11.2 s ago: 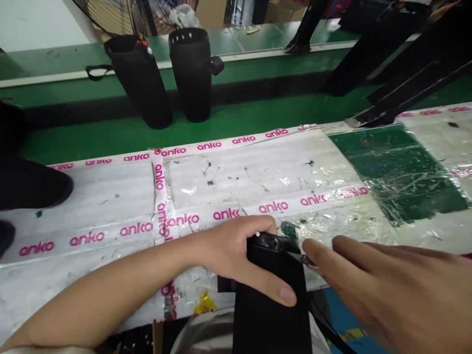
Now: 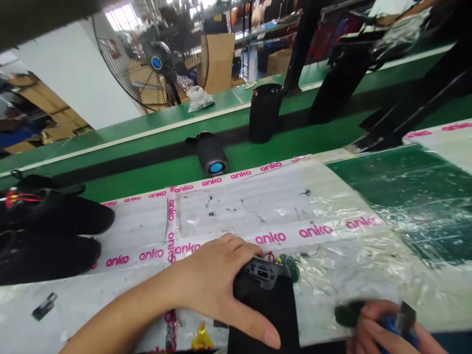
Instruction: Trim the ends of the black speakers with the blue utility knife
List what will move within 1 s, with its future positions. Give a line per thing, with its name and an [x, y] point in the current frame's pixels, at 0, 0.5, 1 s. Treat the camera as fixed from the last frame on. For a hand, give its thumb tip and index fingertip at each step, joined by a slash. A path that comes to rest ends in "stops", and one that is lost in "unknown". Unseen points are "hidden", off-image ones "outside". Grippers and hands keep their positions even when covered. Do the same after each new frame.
black fabric-covered speaker: [265, 307] [274, 309] [273, 327]
left hand: outside/[266, 266] outside/[269, 269] outside/[252, 279]

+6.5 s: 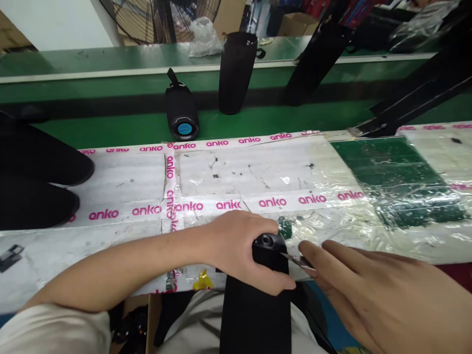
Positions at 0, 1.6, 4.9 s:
black fabric-covered speaker: [258, 300] [258, 307] [266, 293]
left hand: [295, 297]/[256, 248] [271, 311]/[256, 251] [286, 313]/[260, 249]
right hand: [330, 268]/[296, 251] [332, 270]/[304, 259] unknown

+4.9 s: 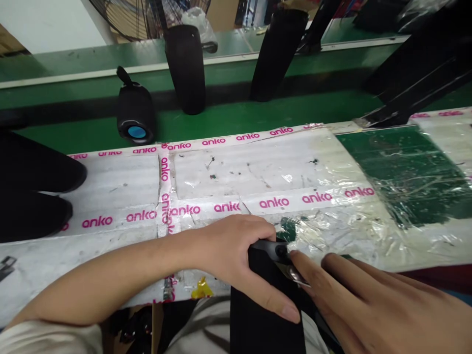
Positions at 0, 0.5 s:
left hand: [290, 331]/[261, 256] [280, 327]/[262, 265]

